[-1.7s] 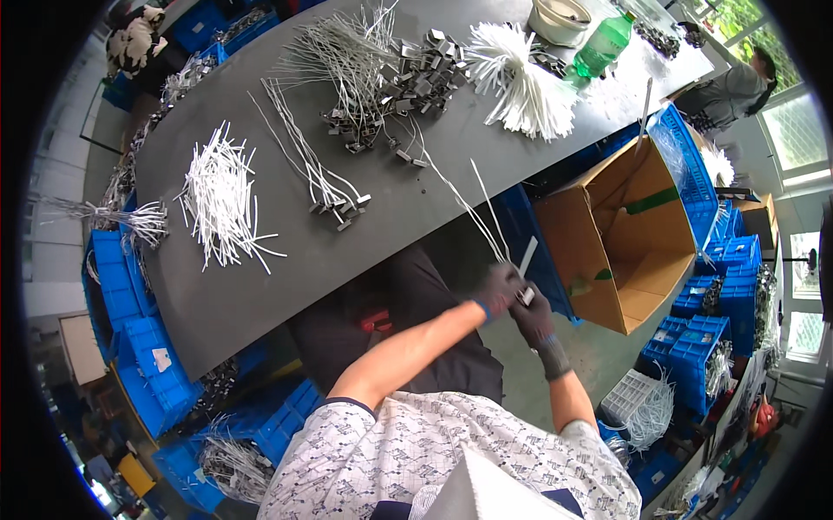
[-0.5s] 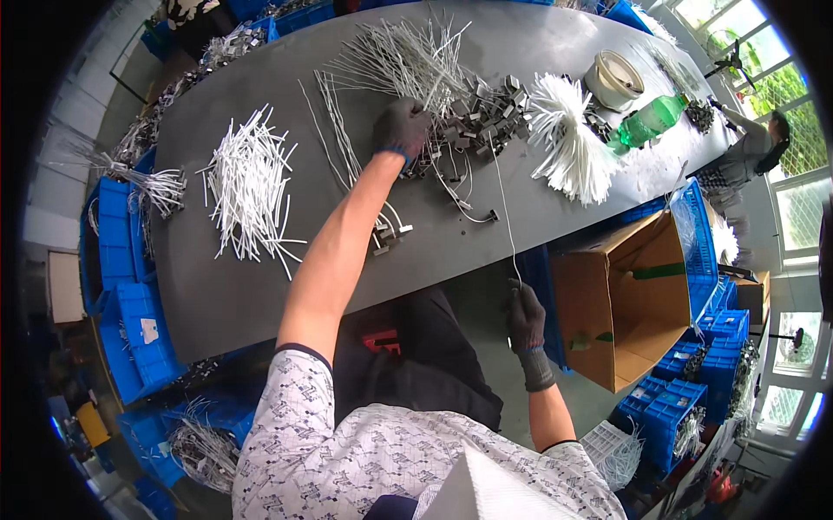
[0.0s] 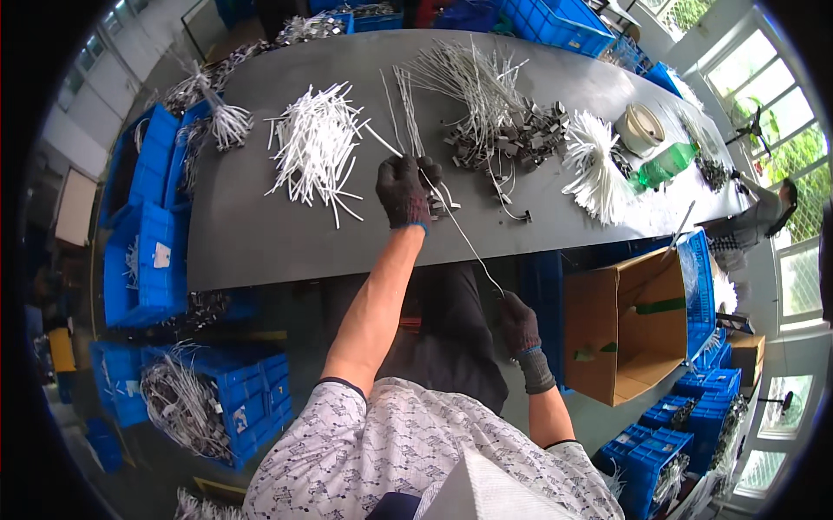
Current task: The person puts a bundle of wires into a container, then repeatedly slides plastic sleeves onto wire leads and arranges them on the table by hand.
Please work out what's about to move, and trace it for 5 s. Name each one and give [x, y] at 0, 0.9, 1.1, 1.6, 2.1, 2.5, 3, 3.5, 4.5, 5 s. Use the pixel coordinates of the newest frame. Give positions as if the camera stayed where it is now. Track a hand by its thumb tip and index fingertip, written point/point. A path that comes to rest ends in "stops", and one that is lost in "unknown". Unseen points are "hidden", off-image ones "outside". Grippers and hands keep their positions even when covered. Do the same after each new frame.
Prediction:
wire lead with metal terminal: [466, 242] [461, 245] [451, 175] [434, 149] hidden hidden hidden hidden hidden hidden
white plastic sleeve: [387, 144] [439, 191] [457, 189] [442, 184] hidden hidden hidden hidden hidden hidden
wire lead with metal terminal: [496, 186] [496, 186] [496, 186] [496, 186] [522, 185] [507, 251] [466, 237] [475, 254] [409, 142] hidden
white plastic sleeve: hidden hidden hidden hidden hidden hidden [410, 170] [427, 168] [416, 179] hidden
left hand: [409, 155]/[411, 156] [445, 180]/[447, 185] [473, 216]/[475, 219] [452, 213]/[454, 224] [363, 189]/[351, 196] [365, 209]/[358, 210] [432, 188]/[433, 188] [433, 177]/[433, 182] [434, 195]/[432, 209] [371, 187]/[361, 192]
right hand: [500, 302]/[496, 297] [483, 324]/[481, 328] [496, 277]/[482, 281] [479, 220]/[485, 214] [517, 241]/[522, 230] [515, 348]/[518, 343] [497, 318]/[498, 318] [502, 333]/[504, 332] [503, 199]/[509, 195] [506, 244]/[509, 236]

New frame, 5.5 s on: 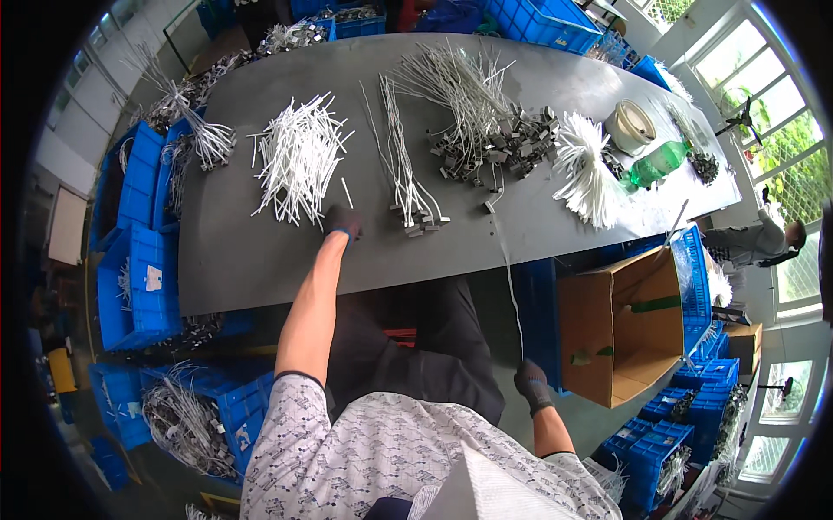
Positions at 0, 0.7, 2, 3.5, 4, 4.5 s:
wire lead with metal terminal: [510, 279] [464, 269] hidden hidden hidden hidden
white plastic sleeve: [346, 194] [368, 168] hidden hidden hidden hidden
wire lead with metal terminal: hidden hidden [502, 167] [474, 286] [422, 199] [412, 160]
white plastic sleeve: hidden hidden hidden [430, 192] [411, 189] [459, 241]
left hand: [361, 213]/[358, 215] [393, 173]/[395, 176] [358, 218]/[351, 226] [439, 195]/[441, 204] [435, 199]/[441, 205] [453, 226]/[457, 228]
right hand: [520, 367]/[523, 362] [509, 341]/[508, 340] [495, 197]/[509, 204] [504, 346]/[504, 342] [462, 263]/[467, 260] [473, 260]/[475, 255]

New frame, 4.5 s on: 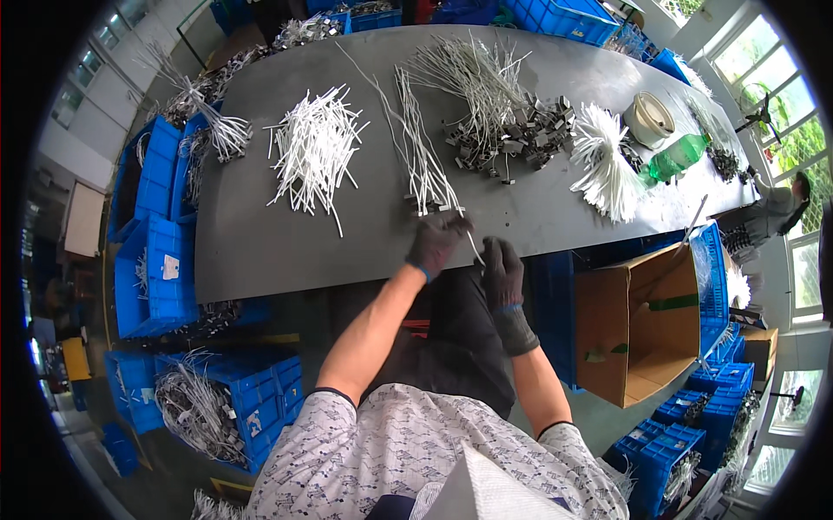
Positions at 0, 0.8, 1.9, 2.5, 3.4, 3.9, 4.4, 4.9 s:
wire lead with metal terminal: [414, 149] [391, 142] stops
white plastic sleeve: [466, 231] [391, 186] stops
wire lead with metal terminal: hidden [510, 166] [480, 250] [497, 246] [465, 249] [444, 239] [449, 235] [445, 223]
white plastic sleeve: hidden hidden [374, 147] [467, 215] [381, 158] [397, 169] [402, 163] [414, 172]
left hand: [461, 217]/[465, 218] [349, 214]/[343, 214] [406, 153]/[407, 156] [452, 192]/[455, 201] [410, 181]/[409, 184] [395, 155]/[407, 162] [421, 174]/[435, 180] [420, 168]/[426, 173]
right hand: [482, 251]/[484, 246] [503, 199]/[513, 198] [512, 319]/[513, 319] [506, 322]/[506, 319] [529, 318]/[527, 302] [495, 324]/[492, 331] [496, 339]/[496, 355] [495, 325]/[492, 326]

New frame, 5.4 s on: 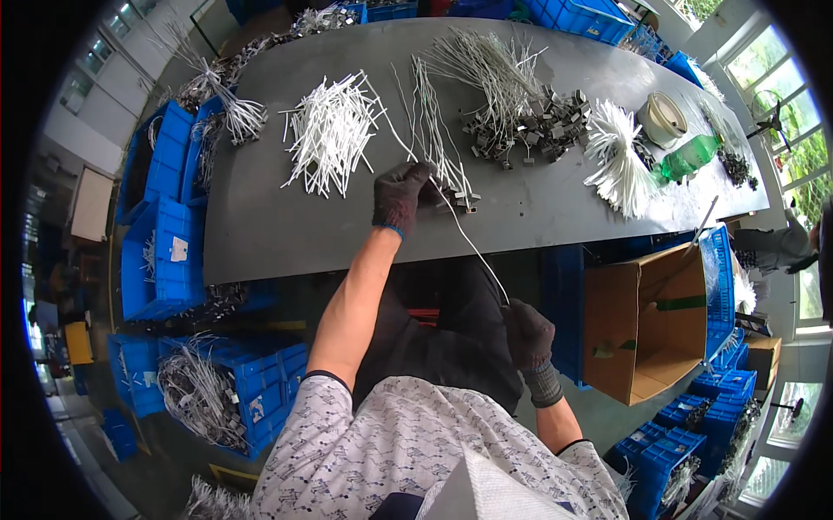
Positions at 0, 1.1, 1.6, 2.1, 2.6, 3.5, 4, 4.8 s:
wire lead with metal terminal: [449, 208] [440, 148] [434, 132] hidden hidden hidden hidden hidden
white plastic sleeve: [409, 153] [472, 212] [442, 170] hidden hidden hidden hidden hidden
wire lead with metal terminal: hidden hidden hidden [526, 157] [533, 262] [497, 253] [494, 251] [487, 225]
white plastic sleeve: hidden hidden hidden hidden [393, 178] [426, 128] [401, 129] [474, 191]
left hand: [432, 166]/[436, 173] [492, 246]/[497, 240] [446, 185]/[436, 197] [371, 172]/[361, 172] [404, 190]/[402, 190] [441, 147]/[443, 151] [424, 147]/[424, 145] [489, 202]/[490, 210]
right hand: [509, 311]/[512, 303] [502, 250]/[492, 237] [522, 175]/[530, 171] [523, 189]/[523, 202] [528, 359]/[529, 355] [523, 331]/[524, 333] [524, 331]/[525, 335] [517, 333]/[517, 332]

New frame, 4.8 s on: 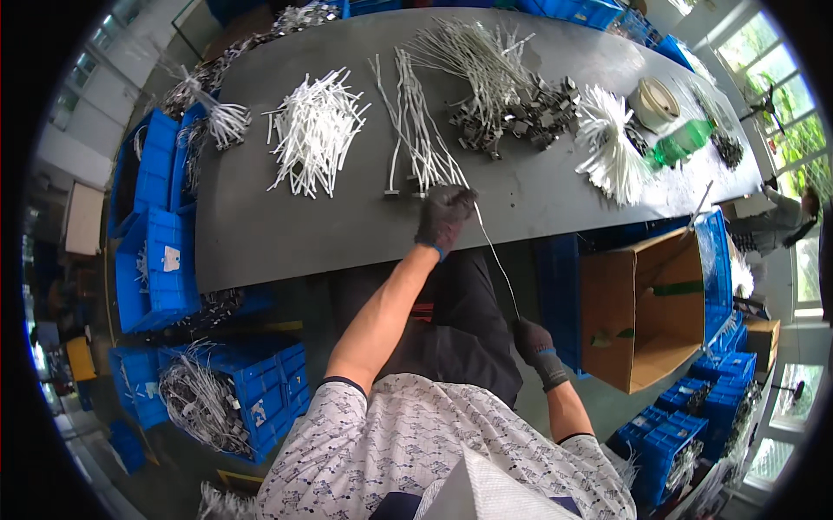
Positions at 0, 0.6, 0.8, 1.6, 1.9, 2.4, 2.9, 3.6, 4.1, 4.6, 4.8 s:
wire lead with metal terminal: [479, 218] [424, 143] [434, 125] [432, 102] [432, 102] [432, 102] [432, 102] hidden hidden hidden hidden
white plastic sleeve: [465, 185] [451, 203] [424, 171] hidden hidden hidden hidden hidden hidden hidden hidden
wire lead with metal terminal: hidden hidden hidden [517, 158] [531, 208] [535, 270] [472, 238] [483, 233] [467, 125] [427, 115] hidden
white plastic sleeve: hidden hidden hidden hidden hidden [354, 164] [373, 134] [445, 158] [492, 198] [431, 154] hidden
left hand: [480, 195]/[482, 203] [460, 201]/[464, 208] [429, 180]/[424, 191] [336, 174]/[333, 178] [348, 164]/[344, 164] [359, 175]/[361, 179] [407, 141]/[408, 142] [448, 158]/[450, 165] [503, 241]/[501, 242] [435, 169]/[431, 172] [363, 152]/[355, 150]
right hand: [515, 326]/[514, 324] [477, 204]/[477, 198] [485, 165]/[495, 154] [500, 212]/[496, 210] [529, 306]/[529, 297] [518, 378]/[519, 370] [515, 314]/[514, 312] [518, 329]/[518, 327] [506, 227]/[503, 222] [494, 140]/[515, 143] [480, 129]/[498, 132]

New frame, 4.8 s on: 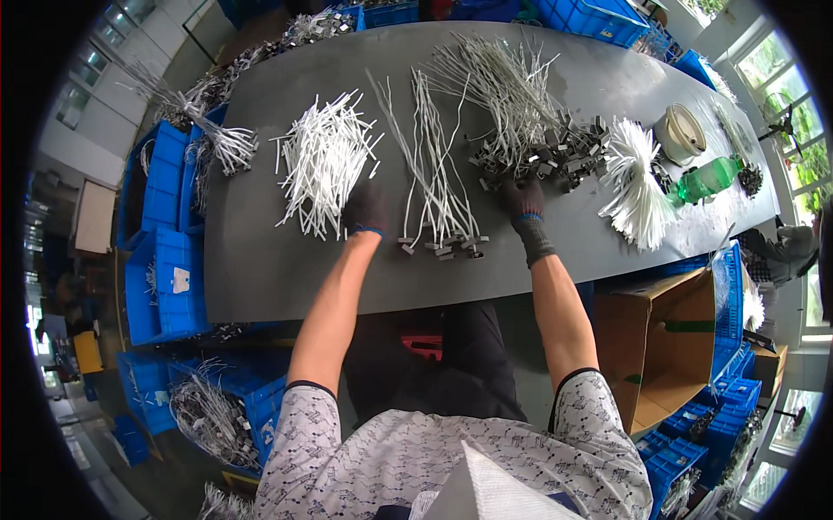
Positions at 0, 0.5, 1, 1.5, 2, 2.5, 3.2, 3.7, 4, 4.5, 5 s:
wire lead with metal terminal: hidden [528, 195] [549, 251] [513, 291] [505, 293] [475, 147] [466, 163] hidden hidden hidden hidden
white plastic sleeve: hidden hidden [377, 204] [457, 200] [456, 203] [501, 244] [476, 213] hidden hidden hidden hidden
wire lead with metal terminal: hidden hidden hidden hidden hidden hidden hidden [534, 198] [560, 234] [529, 274] [507, 284]
white plastic sleeve: [375, 169] [375, 169] [375, 169] [375, 169] [375, 169] [375, 169] [375, 169] [375, 169] [380, 198] [395, 198] [424, 198]
left hand: [380, 190]/[373, 187] [370, 196]/[364, 197] [377, 218]/[379, 218] [481, 208]/[482, 207] [466, 218]/[466, 224] [507, 281]/[511, 282] [484, 240]/[487, 245] [378, 209]/[370, 209] [386, 212]/[383, 217] [442, 218]/[447, 221] [453, 202]/[454, 204]
right hand: [506, 171]/[523, 173] [536, 224]/[548, 227] [557, 325]/[564, 320] [531, 366]/[529, 360] [530, 371]/[530, 368] [516, 272]/[513, 261] [483, 238]/[488, 226] [518, 216]/[521, 222] [548, 280]/[544, 277] [533, 380]/[531, 375] [533, 369]/[533, 366]

